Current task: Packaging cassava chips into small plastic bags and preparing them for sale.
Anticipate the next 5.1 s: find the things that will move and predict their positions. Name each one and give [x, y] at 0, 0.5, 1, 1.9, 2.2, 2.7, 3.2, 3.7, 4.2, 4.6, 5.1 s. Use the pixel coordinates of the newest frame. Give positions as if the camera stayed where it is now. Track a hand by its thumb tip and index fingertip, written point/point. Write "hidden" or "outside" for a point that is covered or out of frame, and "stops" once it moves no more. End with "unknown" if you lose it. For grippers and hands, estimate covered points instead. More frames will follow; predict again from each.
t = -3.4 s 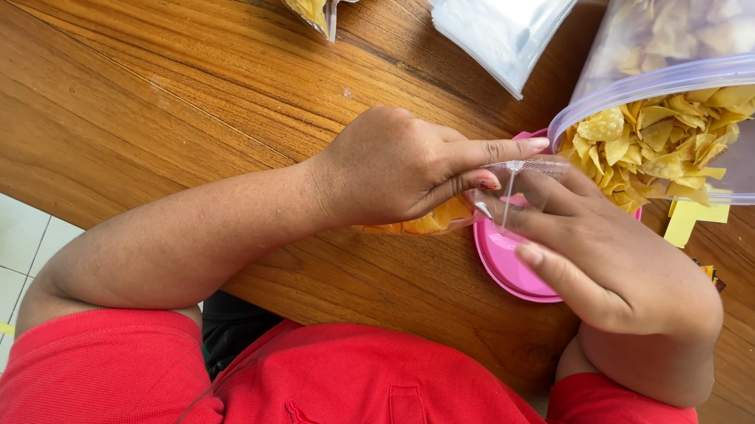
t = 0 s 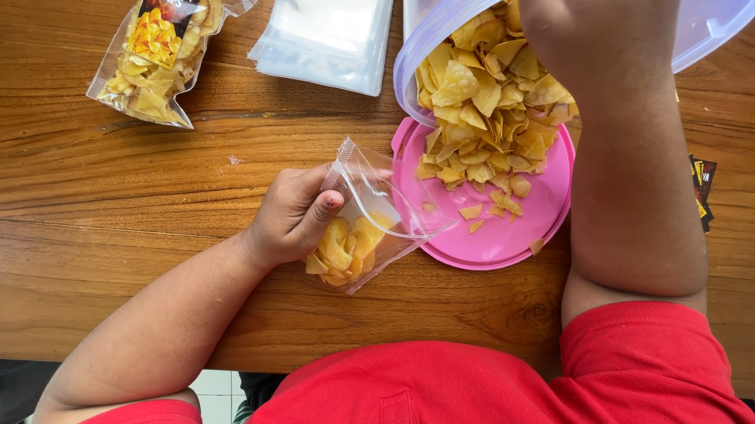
small clear zip bag partly filled with chips: [368, 226] [366, 227] [356, 232] [335, 240] [347, 253] [319, 249] [326, 250] [349, 252] [361, 259] stops
large translucent plastic tub of chips: [554, 41] [551, 35] [546, 27] outside stops
small handful of cassava chips: hidden hidden hidden [353, 221] [338, 268] hidden hidden hidden hidden hidden hidden
left hand: [339, 198]/[381, 178] [338, 198]/[380, 178] [330, 209]/[369, 180] [315, 237]/[345, 189] [348, 238]/[370, 195] [318, 221]/[341, 184] [335, 222]/[354, 199] [342, 226]/[367, 196] [356, 228]/[384, 213] [356, 227]/[384, 214] [361, 231]/[365, 231]

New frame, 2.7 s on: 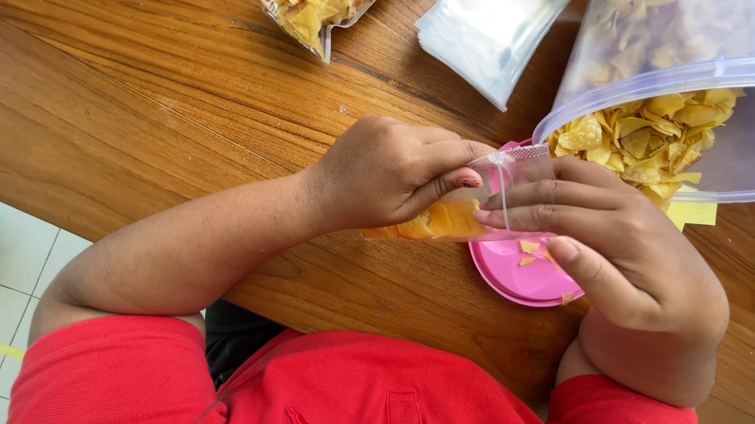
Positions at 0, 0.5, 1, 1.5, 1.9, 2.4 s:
small clear zip bag partly filled with chips: [458, 206] [448, 211] [455, 223] [453, 235] [450, 235] [448, 241]
left hand: [473, 181]/[491, 157] [473, 189]/[485, 177] [470, 196]/[486, 181] [470, 204]/[485, 203] [468, 204]/[481, 205] [469, 209]/[455, 213]
right hand: [559, 243]/[487, 221] [487, 257]/[443, 232] [593, 240]/[600, 224] [605, 126]/[645, 92] [599, 176]/[626, 145] [592, 157]/[619, 132]

